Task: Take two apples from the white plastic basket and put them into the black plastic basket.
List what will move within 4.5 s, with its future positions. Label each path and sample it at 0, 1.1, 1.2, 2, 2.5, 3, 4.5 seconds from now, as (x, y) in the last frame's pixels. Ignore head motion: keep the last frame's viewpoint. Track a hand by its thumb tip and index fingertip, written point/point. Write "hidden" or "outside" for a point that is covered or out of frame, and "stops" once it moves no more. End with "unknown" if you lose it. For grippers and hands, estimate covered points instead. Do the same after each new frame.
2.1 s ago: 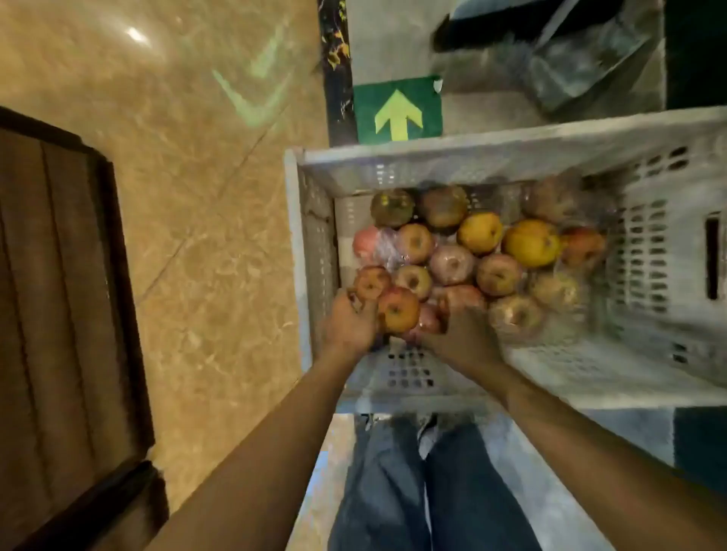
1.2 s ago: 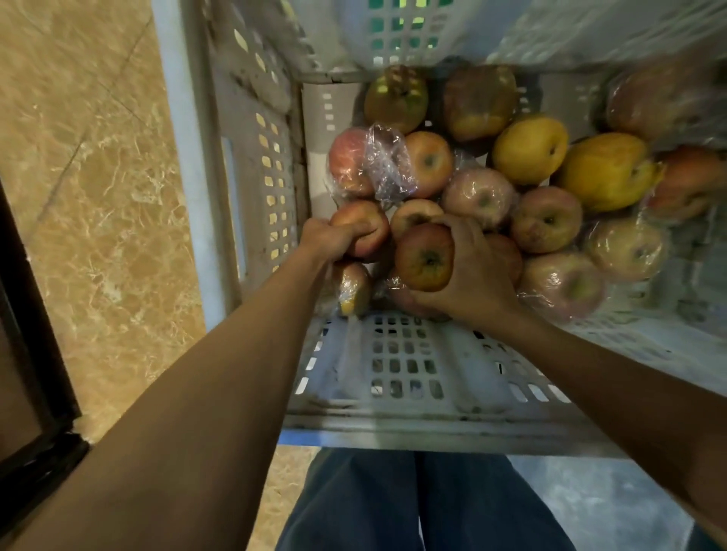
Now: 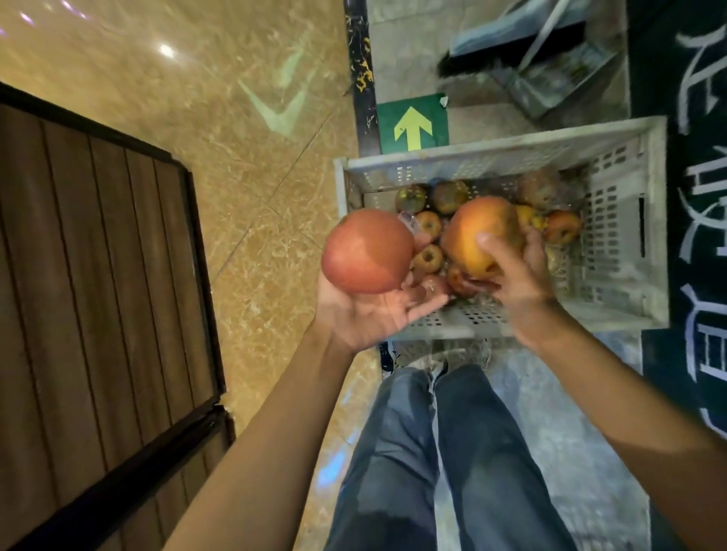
red apple: (367, 251) (314, 268) (316, 271) (302, 278) (338, 438) hidden hidden
orange-red apple: (483, 236) (443, 277) (426, 278) (426, 253) (548, 328) outside outside
left hand: (355, 230)/(433, 248) (284, 245)/(350, 259) (285, 246)/(352, 261) (278, 253)/(346, 262) (315, 314)/(362, 335) unknown
right hand: (479, 237)/(496, 218) (437, 286)/(435, 228) (407, 295)/(428, 229) (411, 252)/(446, 231) (530, 326)/(570, 305) unknown

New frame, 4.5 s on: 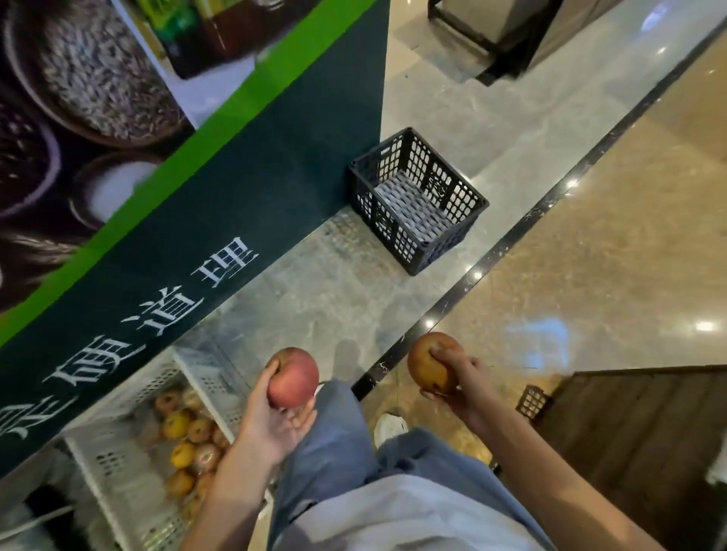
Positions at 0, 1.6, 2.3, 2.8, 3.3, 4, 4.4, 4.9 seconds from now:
red apple: (292, 378) (380, 132) (380, 194) (378, 194) (375, 194) (384, 171) (384, 171) hidden
orange-red apple: (435, 362) (416, 161) (389, 216) (384, 220) (386, 215) (392, 198) stops
left hand: (281, 358)/(304, 381) (384, 133)/(379, 140) (382, 195)/(376, 197) unknown
right hand: (428, 348)/(440, 355) (414, 153)/(422, 162) (388, 210)/(396, 216) (382, 213)/(392, 220) (384, 212)/(398, 220) (419, 154)/(425, 164) (439, 131)/(444, 142) (390, 191)/(395, 206)

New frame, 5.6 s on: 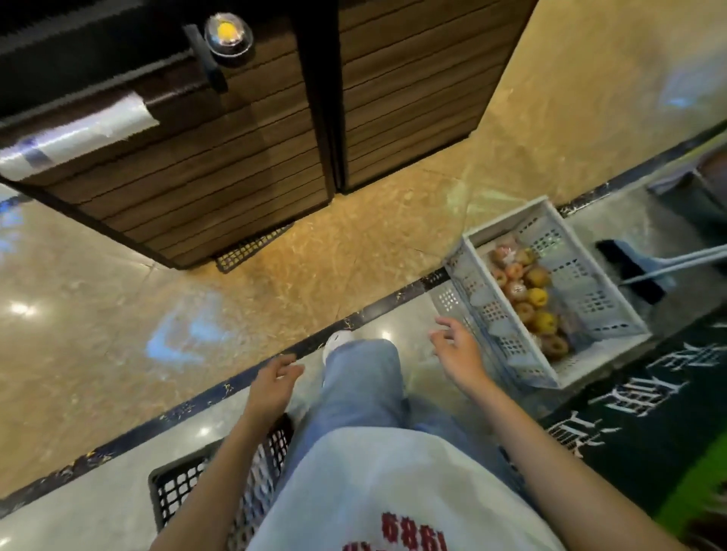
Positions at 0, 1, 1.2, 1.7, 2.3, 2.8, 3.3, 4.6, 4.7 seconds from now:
wrapped yellowish apple: hidden (464, 266) (464, 266) (464, 266) (465, 269) (479, 262) (526, 229) (559, 203) (555, 204)
wrapped pink apple: hidden (479, 288) (479, 288) (479, 288) (479, 284) (493, 280) (548, 267) (587, 236) (583, 234)
left hand: (300, 363)/(298, 358) (546, 194)/(541, 194) (554, 207)/(546, 205) (500, 260)/(499, 250) (464, 274)/(473, 262) (486, 271)/(480, 258) (541, 225)/(528, 230) (562, 214)/(576, 188) (557, 215)/(573, 187)
right hand: (428, 330)/(430, 321) (570, 273)/(569, 279) (576, 260)/(576, 265) (503, 266)/(509, 276) (470, 280)/(491, 288) (483, 270)/(499, 285) (553, 256)/(545, 270) (569, 228)/(601, 234) (565, 229)/(599, 232)

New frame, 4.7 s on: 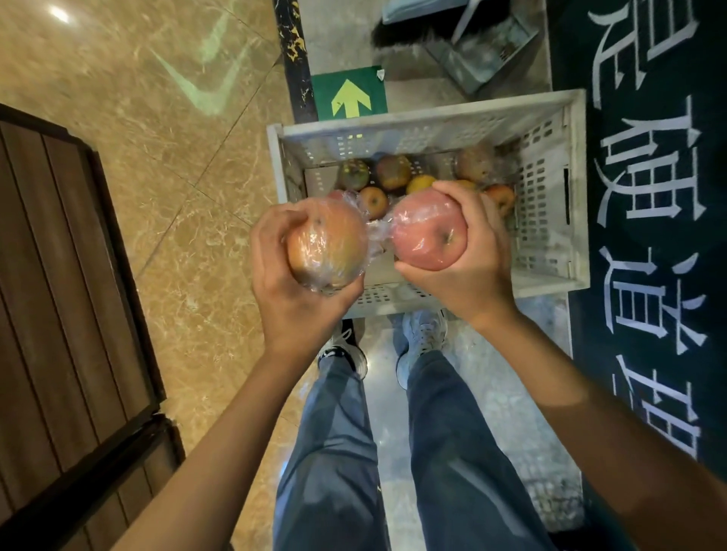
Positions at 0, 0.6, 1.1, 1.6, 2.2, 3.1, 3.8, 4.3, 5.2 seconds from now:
wrapped yellowish apple: (326, 242) (320, 239) (346, 257) (347, 265) stops
wrapped pink apple: (427, 229) (412, 236) (406, 234) (410, 239) (406, 240) (416, 238) (348, 212) (326, 225) (334, 228)
red apple in loose plastic wrap: (339, 206) (339, 206) (339, 206) (339, 206) (339, 206) (341, 202) (229, 226) (255, 243) (269, 222)
left hand: (361, 269)/(303, 212) (346, 250)/(306, 220) (366, 261)/(337, 242) (362, 269)/(340, 249) (358, 254)/(331, 226) (360, 218)/(331, 195) (259, 241)/(223, 212) (275, 249)/(256, 235) (296, 236)/(263, 208)
right hand: (397, 264)/(434, 183) (384, 255)/(417, 211) (392, 247)/(415, 217) (395, 251)/(415, 222) (389, 251)/(411, 224) (401, 246)/(424, 222) (332, 228)/(353, 195) (312, 224)/(325, 213) (362, 248)/(374, 222)

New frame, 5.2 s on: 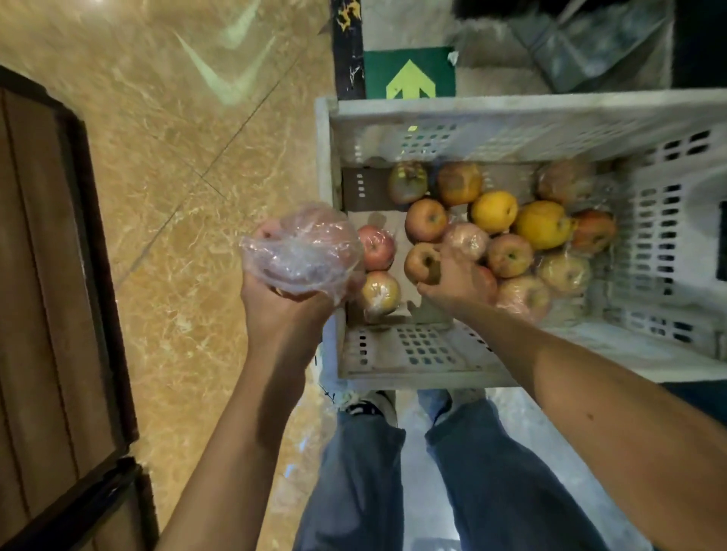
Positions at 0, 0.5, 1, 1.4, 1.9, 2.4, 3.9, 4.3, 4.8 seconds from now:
red apple in loose plastic wrap: (311, 247) (256, 240) (290, 222) (369, 271) (510, 355) hidden (359, 296) (428, 283) (543, 440)
tan-yellow apple: (424, 262) (418, 264) (473, 256) (596, 244) (693, 281) outside hidden outside hidden
left hand: (363, 281)/(301, 223) (301, 251)/(249, 226) (348, 246)/(303, 213) (347, 221)/(383, 256) (541, 311)/(527, 315) unknown
right hand: (421, 282)/(437, 247) (414, 262)/(431, 243) (456, 259)/(492, 230) (686, 183)/(520, 249) outside/(574, 303) outside unknown

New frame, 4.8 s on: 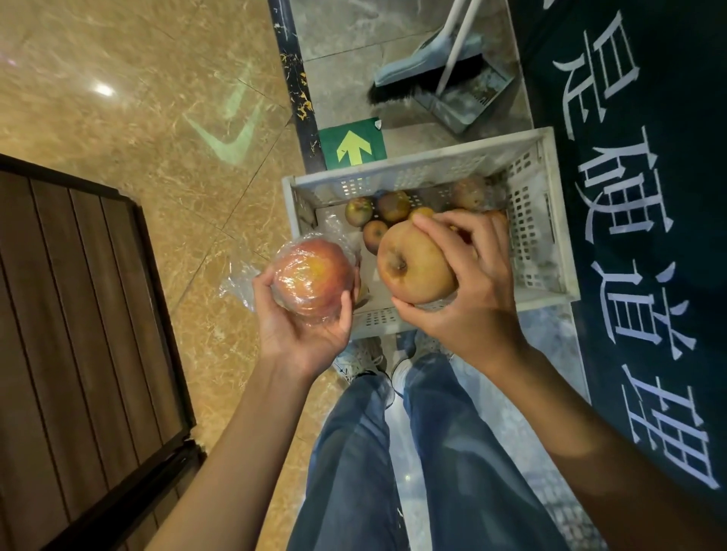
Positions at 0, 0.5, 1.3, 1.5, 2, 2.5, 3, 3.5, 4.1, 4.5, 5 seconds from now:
red apple in loose plastic wrap: (312, 276) (286, 284) (268, 267) (284, 260) (351, 230) (342, 225) (338, 225) (325, 227) (325, 227) hidden hidden
tan-yellow apple: (417, 261) (399, 276) (384, 232) (383, 244) (396, 257) (396, 273) (400, 270) (402, 267) (403, 264) stops
green-yellow apple: (359, 211) (359, 211) (359, 211) (359, 211) (359, 211) (359, 211) (359, 211) (359, 211) (360, 210) (354, 220) (327, 248)
left hand: (283, 254)/(340, 258) (255, 264)/(314, 267) (232, 244)/(289, 254) (261, 233)/(295, 244) (351, 220)/(354, 224) (343, 213)/(350, 223) (341, 226)/(343, 228) (370, 209)/(351, 203) (363, 220)/(348, 201) (367, 231)/(342, 212) (339, 255)/(305, 249)
right hand: (393, 280)/(417, 211) (386, 300)/(407, 248) (399, 200)/(375, 226) (368, 242)/(393, 223) (380, 260)/(399, 240) (383, 280)/(397, 265) (386, 277)/(400, 258) (389, 273)/(402, 254) (392, 268)/(405, 248) (395, 261)/(412, 244) (388, 257)/(414, 236)

